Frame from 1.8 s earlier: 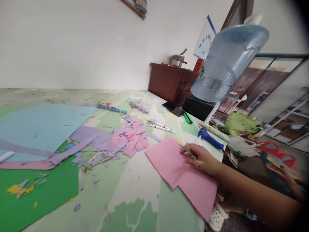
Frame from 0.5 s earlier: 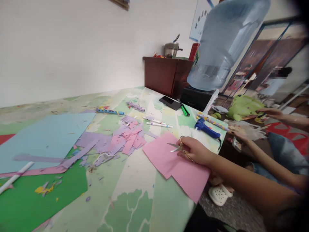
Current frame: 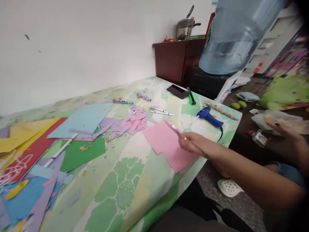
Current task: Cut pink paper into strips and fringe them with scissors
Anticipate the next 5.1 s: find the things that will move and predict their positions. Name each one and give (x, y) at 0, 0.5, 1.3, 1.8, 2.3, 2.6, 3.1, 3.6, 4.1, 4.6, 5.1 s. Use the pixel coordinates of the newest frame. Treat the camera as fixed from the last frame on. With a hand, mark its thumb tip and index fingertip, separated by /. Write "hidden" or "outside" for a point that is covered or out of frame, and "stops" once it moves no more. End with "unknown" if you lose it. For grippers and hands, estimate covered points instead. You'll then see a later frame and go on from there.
gold-handled scissors: (182, 136) (195, 145) (174, 140) (151, 127) (157, 136) (155, 127) (144, 149) (126, 175) (128, 176) (127, 178) (126, 182)
pink paper sheet: (170, 145) (170, 145) (161, 146) (166, 153) (165, 156) (163, 156) (94, 116) (73, 109) (91, 112) (107, 122) (106, 123)
right hand: (180, 139)/(184, 146) (197, 155)/(199, 147) (175, 149)/(177, 142) (148, 135)/(155, 133) (156, 143)/(161, 139) (151, 133)/(151, 130) (137, 153)/(145, 159) (113, 186)/(130, 185) (116, 185)/(132, 185) (115, 187)/(128, 188) (113, 193)/(129, 193)

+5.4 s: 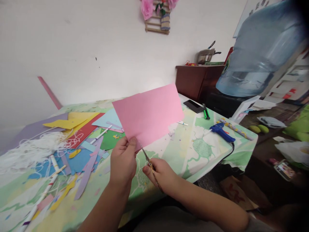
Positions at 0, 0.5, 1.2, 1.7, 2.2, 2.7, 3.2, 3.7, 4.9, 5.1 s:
gold-handled scissors: (150, 164) (151, 166) (148, 171) (163, 175) (214, 145) (218, 150) (245, 216) outside (194, 211) (193, 211)
pink paper sheet: (148, 116) (150, 116) (153, 117) (153, 117) (173, 125) (190, 135) (197, 168) (197, 177) (191, 176) (191, 177)
left hand: (136, 138)/(137, 135) (137, 140)/(138, 137) (137, 143)/(138, 141) (132, 135)/(133, 131) (152, 130)/(153, 123) (159, 137)/(166, 138) (188, 168)/(185, 164) (191, 185)/(187, 182) (181, 189)/(181, 195) (179, 189)/(179, 196)
right hand: (143, 168)/(150, 174) (144, 170)/(151, 176) (140, 174)/(147, 182) (158, 178)/(162, 183) (197, 142)/(202, 146) (201, 144)/(205, 150) (233, 213)/outside outside (194, 215)/(192, 230) (192, 217)/(191, 231)

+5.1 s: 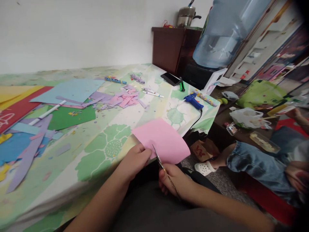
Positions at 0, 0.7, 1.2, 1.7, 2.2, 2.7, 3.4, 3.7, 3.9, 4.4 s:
gold-handled scissors: (163, 167) (164, 171) (166, 169) (168, 169) (166, 165) (152, 156) (129, 140) (128, 135) (124, 132) (121, 128)
pink paper sheet: (162, 140) (161, 143) (159, 142) (161, 142) (156, 139) (147, 133) (133, 122) (134, 116) (133, 115) (132, 113)
left hand: (150, 153)/(149, 158) (150, 146)/(149, 156) (151, 148)/(149, 159) (151, 149)/(148, 159) (152, 151)/(150, 161) (143, 148)/(139, 162) (119, 133)/(109, 141) (119, 128)/(108, 136) (115, 127)/(108, 134) (112, 122)/(105, 129)
right hand: (160, 172)/(161, 183) (161, 175)/(166, 187) (163, 174)/(169, 186) (163, 175)/(170, 185) (165, 167)/(167, 182) (149, 160)/(149, 173) (120, 148)/(127, 157) (120, 139)/(126, 154) (116, 139)/(124, 151) (109, 133)/(114, 144)

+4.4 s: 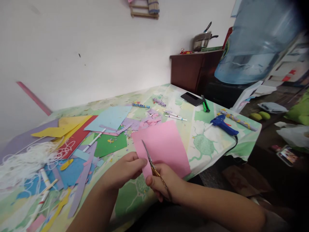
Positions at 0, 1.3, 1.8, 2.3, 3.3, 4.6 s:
gold-handled scissors: (154, 169) (138, 140) (141, 148) (143, 148) stops
pink paper sheet: (161, 150) (176, 148) stops
narrow pink paper strip: hidden (125, 149) (128, 150) (129, 151) (129, 158) (129, 149)
left hand: (146, 161)/(141, 170) (130, 146)/(133, 146) (132, 147)/(136, 152) (132, 148)/(135, 153) (133, 149)/(137, 153) (131, 147)/(134, 147)
right hand: (146, 180)/(148, 185) (139, 149)/(145, 141) (139, 161)/(147, 151) (142, 159)/(148, 150) (142, 160)/(150, 153) (143, 159)/(151, 153)

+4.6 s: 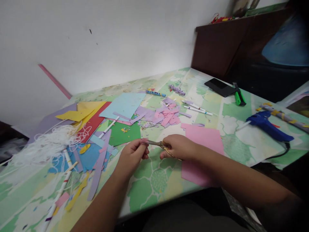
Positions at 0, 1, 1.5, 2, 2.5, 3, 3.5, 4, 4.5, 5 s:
left hand: (147, 143)/(150, 142) (147, 142)/(149, 144) (149, 144)/(151, 150) (147, 142)/(149, 148) (148, 144)/(151, 152) (148, 143)/(151, 149) (149, 145)/(151, 153) (149, 145)/(151, 152) (149, 144)/(152, 149) (151, 144)/(154, 147)

